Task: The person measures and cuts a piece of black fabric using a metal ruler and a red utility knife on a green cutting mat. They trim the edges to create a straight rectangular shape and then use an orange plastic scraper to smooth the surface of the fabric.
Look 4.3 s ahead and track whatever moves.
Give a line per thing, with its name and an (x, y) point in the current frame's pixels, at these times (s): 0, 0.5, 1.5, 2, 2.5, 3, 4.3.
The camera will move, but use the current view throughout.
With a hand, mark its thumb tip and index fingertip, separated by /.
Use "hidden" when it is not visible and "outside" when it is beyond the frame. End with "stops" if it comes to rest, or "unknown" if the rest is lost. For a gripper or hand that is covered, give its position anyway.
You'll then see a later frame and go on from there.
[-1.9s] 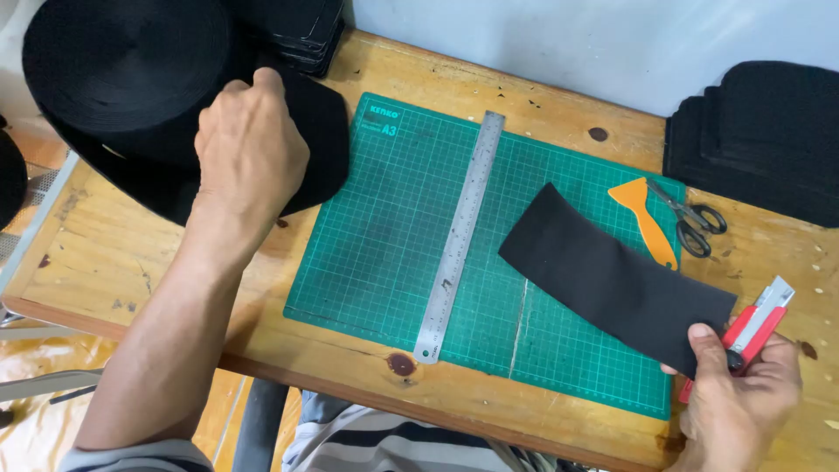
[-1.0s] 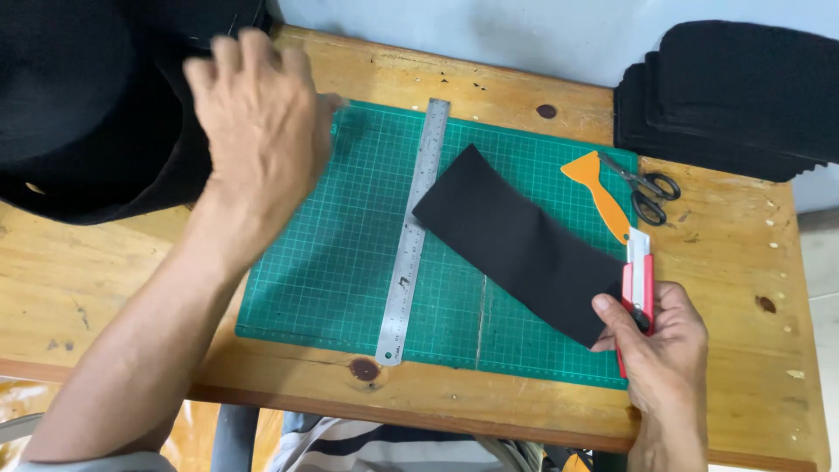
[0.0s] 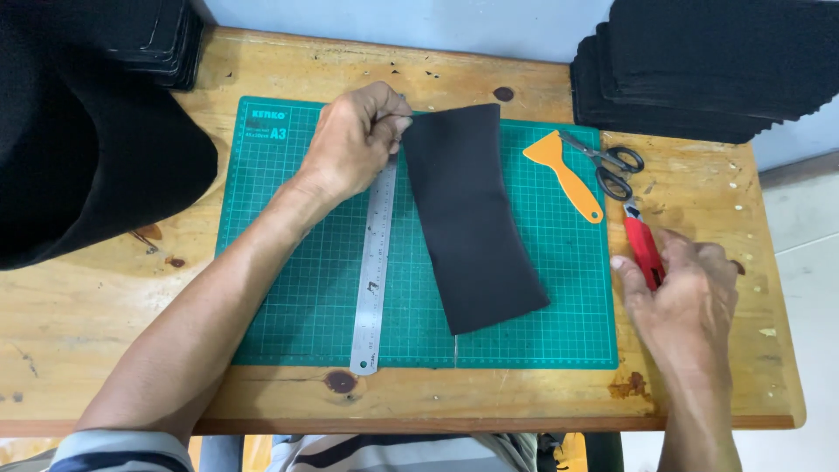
rectangular black fabric piece: (468, 219) (478, 221) (483, 212) (491, 213) (492, 212) (496, 207) (475, 182)
metal ruler: (379, 237) (379, 237) (374, 225) (376, 228) (376, 231) (444, 147) (372, 248)
left hand: (398, 121)/(401, 133) (418, 121)/(432, 115) (409, 165)/(375, 105) (409, 185)/(393, 119) (421, 171)/(424, 164) (437, 160)/(442, 164) (436, 235)/(453, 244)
right hand: (621, 260)/(655, 230) (518, 191)/(529, 180) (522, 183)/(536, 183) (536, 189)/(548, 183) (540, 188)/(550, 183) (543, 181)/(553, 170) (522, 167)/(530, 158)

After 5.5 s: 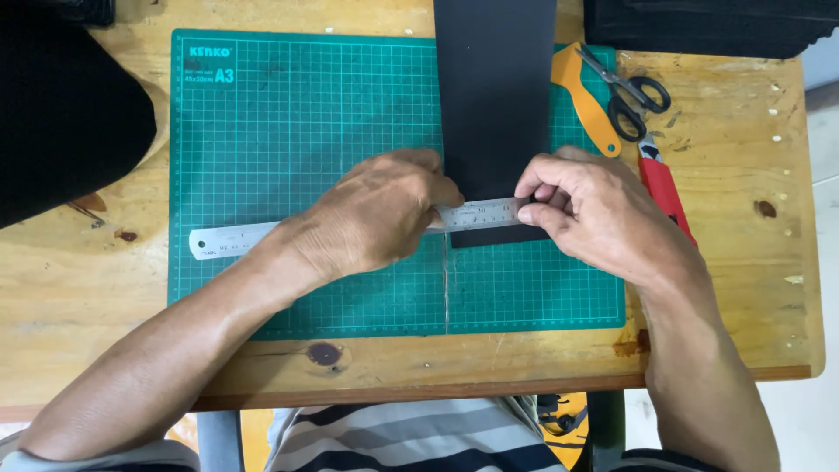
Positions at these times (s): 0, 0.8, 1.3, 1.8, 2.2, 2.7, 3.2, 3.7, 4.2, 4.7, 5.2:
metal ruler: (361, 227) (367, 235) (366, 236) (373, 236) stops
left hand: (431, 216)/(448, 228) (430, 240)/(460, 216) (424, 243)/(463, 219) (429, 244)/(466, 218) (429, 243)/(466, 219) (428, 251)/(466, 218) stops
right hand: (520, 215)/(518, 208) (528, 225)/(520, 206) (529, 230)/(520, 202) (534, 229)/(520, 201) (534, 228)/(521, 205) (533, 233)/(520, 207) (531, 235)/(520, 209) (531, 235)/(519, 209) (535, 224)/(521, 207) stops

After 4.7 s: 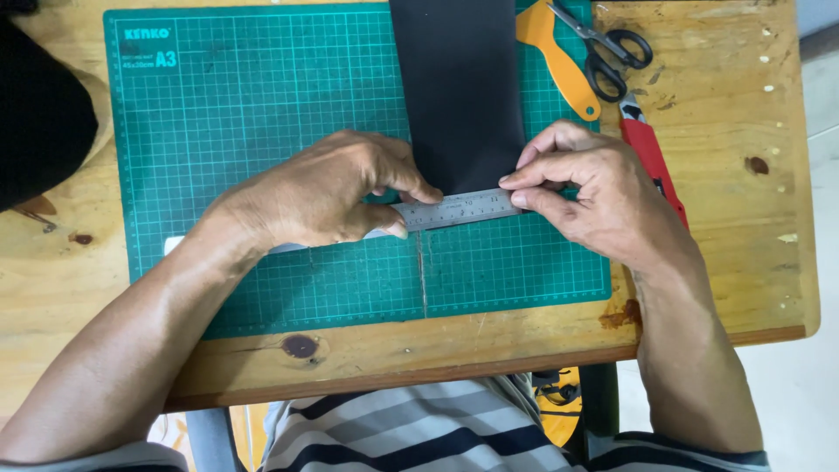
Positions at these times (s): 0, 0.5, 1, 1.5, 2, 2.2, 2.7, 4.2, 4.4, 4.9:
right hand: (510, 198)/(502, 182) (509, 200)/(500, 182) (511, 197)/(502, 184) (511, 199)/(502, 183) (511, 198)/(500, 182) (510, 197)/(502, 183) (511, 198)/(502, 185) (506, 204)/(500, 183) (505, 204)/(499, 185) (504, 204)/(512, 205)

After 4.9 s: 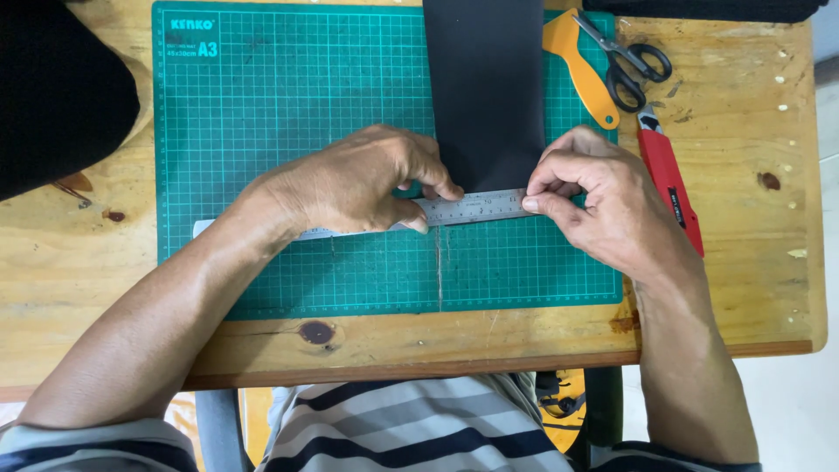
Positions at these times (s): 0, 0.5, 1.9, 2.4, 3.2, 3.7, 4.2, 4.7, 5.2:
red utility knife: (670, 180) (670, 180) (579, 263) (573, 264) (565, 261) (564, 266) (565, 264) (557, 212) (564, 265)
left hand: (422, 227)/(457, 200) (498, 210)/(513, 222) (483, 215)/(539, 207) stops
right hand: (523, 203)/(531, 204) (526, 202)/(532, 203) (564, 280)/(576, 215) (565, 277)/(570, 218) (543, 281)/(559, 215) (555, 280)/(564, 212) (555, 276)/(560, 214) (553, 287)/(559, 212) (564, 295)/(564, 219)

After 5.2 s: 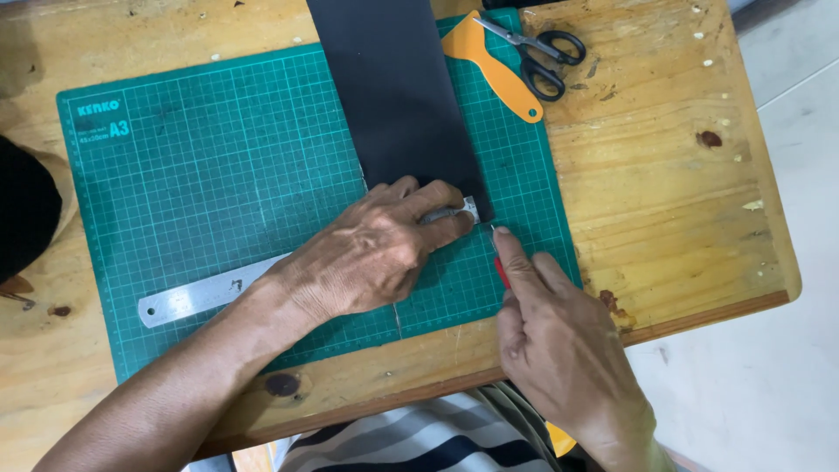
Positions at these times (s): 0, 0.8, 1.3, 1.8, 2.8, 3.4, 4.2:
rectangular black fabric piece: (395, 93) (395, 93) (395, 93) (395, 93) (395, 93) (397, 101) (447, 272)
red utility knife: (505, 274) (513, 272) (491, 226) (521, 292) (628, 197) stops
metal ruler: (312, 260) (312, 258) (311, 260) (309, 261) (305, 260) (302, 264) (256, 222)
left hand: (423, 234)/(474, 219) (429, 239)/(474, 217) (428, 235)/(473, 219) (428, 233)/(473, 219) (427, 233)/(474, 219) (414, 223)/(429, 207) (379, 170)/(386, 143)
right hand: (514, 302)/(500, 225) (514, 283)/(501, 220) (505, 295)/(493, 222) (539, 319)/(509, 247) (493, 205)/(479, 206) (513, 212)/(486, 216) (561, 376)/(533, 367)

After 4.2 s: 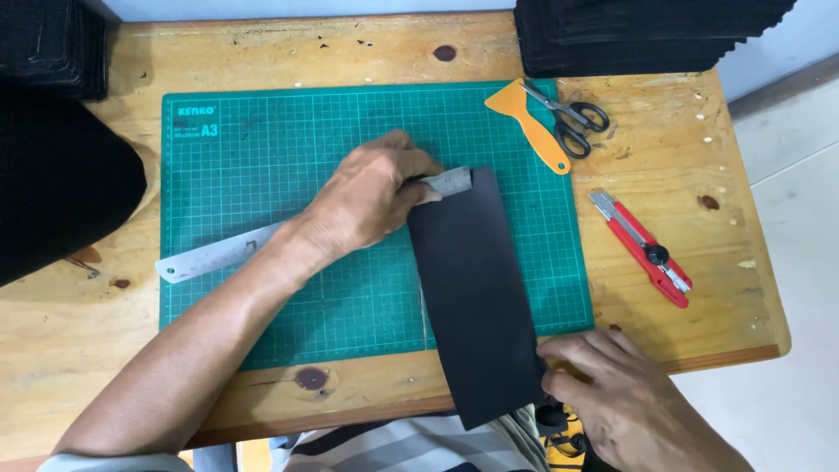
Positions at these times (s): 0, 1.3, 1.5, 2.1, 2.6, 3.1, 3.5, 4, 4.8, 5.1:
metal ruler: (317, 226) (331, 203) stops
left hand: (431, 195)/(440, 174) (380, 207)/(394, 188) stops
right hand: (574, 402)/(548, 392) (477, 219)/(471, 169) (475, 220)/(471, 169) (479, 220)/(483, 161) (479, 220)/(483, 159) (474, 219)/(484, 175) (474, 217)/(477, 179) stops

